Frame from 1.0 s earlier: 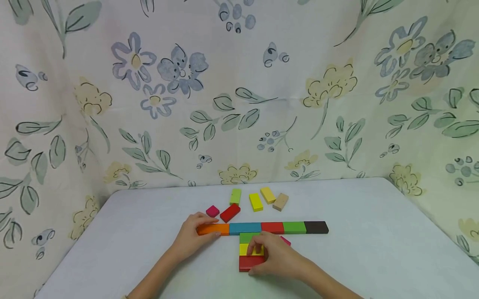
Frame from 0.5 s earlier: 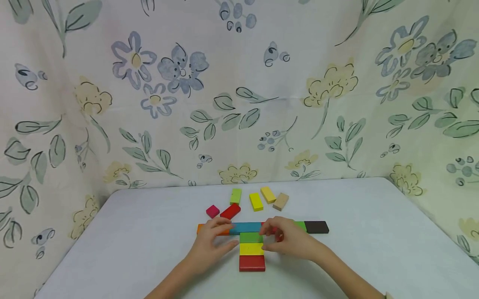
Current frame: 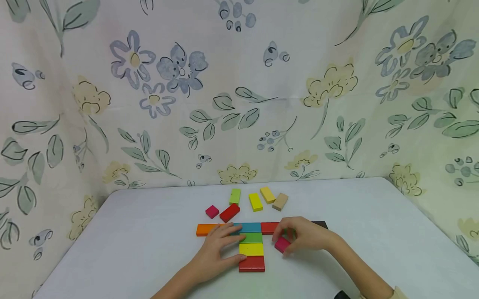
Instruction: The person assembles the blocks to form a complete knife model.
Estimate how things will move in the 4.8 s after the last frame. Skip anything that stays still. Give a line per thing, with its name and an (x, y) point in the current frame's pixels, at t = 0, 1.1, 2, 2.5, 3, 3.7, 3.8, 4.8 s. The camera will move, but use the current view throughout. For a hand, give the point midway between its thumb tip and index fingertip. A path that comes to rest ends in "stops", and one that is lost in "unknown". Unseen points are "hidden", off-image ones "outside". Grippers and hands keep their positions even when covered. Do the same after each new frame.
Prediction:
small magenta square block: (282, 244) (293, 209) stops
bright yellow rectangular block: (255, 202) (255, 202) (255, 202) (255, 202) (254, 201) (258, 202) (261, 203) (273, 234)
right hand: (277, 249) (289, 211) (260, 197) (254, 202) (253, 203) (258, 205) (261, 207) (272, 238)

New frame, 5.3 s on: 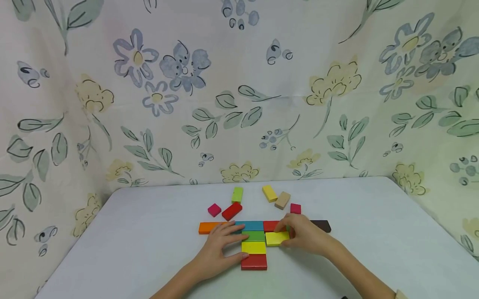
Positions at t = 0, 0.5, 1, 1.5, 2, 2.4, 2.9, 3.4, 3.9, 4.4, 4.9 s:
red rectangular block: (232, 211) (232, 211) (232, 211) (232, 211) (232, 211) (232, 211) (231, 211) (235, 212) (242, 213) (254, 212) (267, 219)
right hand: (276, 243) (275, 243) (275, 241) (276, 240) (265, 220) (244, 206) (230, 209) (231, 213) (239, 214) (252, 215) (265, 222)

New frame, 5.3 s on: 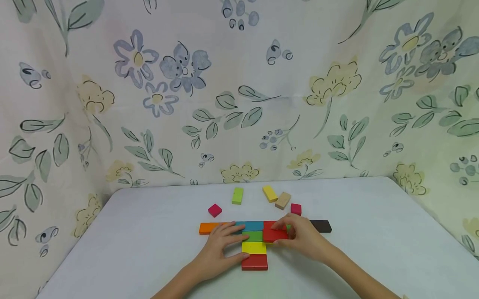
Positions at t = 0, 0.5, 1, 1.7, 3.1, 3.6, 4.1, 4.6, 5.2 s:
red rectangular block: (275, 234) (279, 246) stops
right hand: (273, 239) (275, 250) (277, 252) (276, 253) (277, 250) (279, 250) (277, 215) (267, 187) (266, 192)

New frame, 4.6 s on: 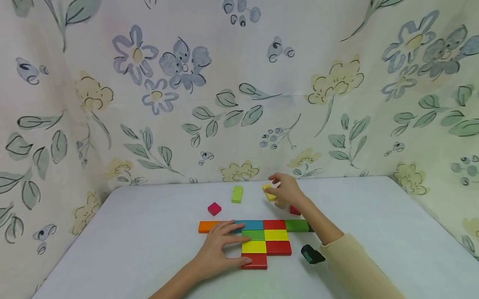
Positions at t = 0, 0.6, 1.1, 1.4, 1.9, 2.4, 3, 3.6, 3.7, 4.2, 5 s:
pale yellow rectangular block: (269, 193) (269, 193) (266, 192) (264, 191) (269, 194) (277, 209) (282, 246) (281, 259) stops
right hand: (267, 186) (266, 191) (263, 191) (262, 189) (267, 194) (274, 211) (279, 251) (275, 263) (276, 264) (275, 264) (279, 246)

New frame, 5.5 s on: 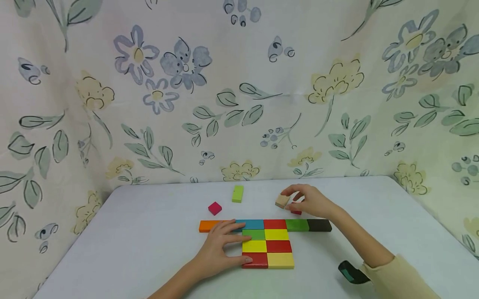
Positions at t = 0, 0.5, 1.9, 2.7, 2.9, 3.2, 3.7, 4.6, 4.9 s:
natural wood rectangular block: (283, 199) (283, 199) (281, 197) (291, 214) (293, 220) (297, 226) (300, 232) (301, 237) (301, 236)
right hand: (283, 204) (281, 200) (278, 198) (288, 217) (290, 224) (293, 230) (296, 236) stops

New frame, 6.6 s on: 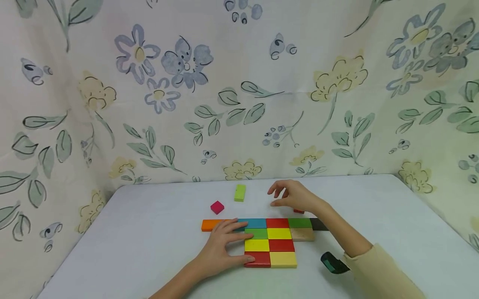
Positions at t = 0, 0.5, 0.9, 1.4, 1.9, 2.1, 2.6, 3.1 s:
lime green rectangular block: (239, 193) (239, 193) (240, 193) (242, 195) (249, 196) (250, 197) (252, 198) (259, 199)
right hand: (270, 201) (248, 192) (239, 193) (238, 200) (246, 201) (247, 200) (248, 201) (256, 202)

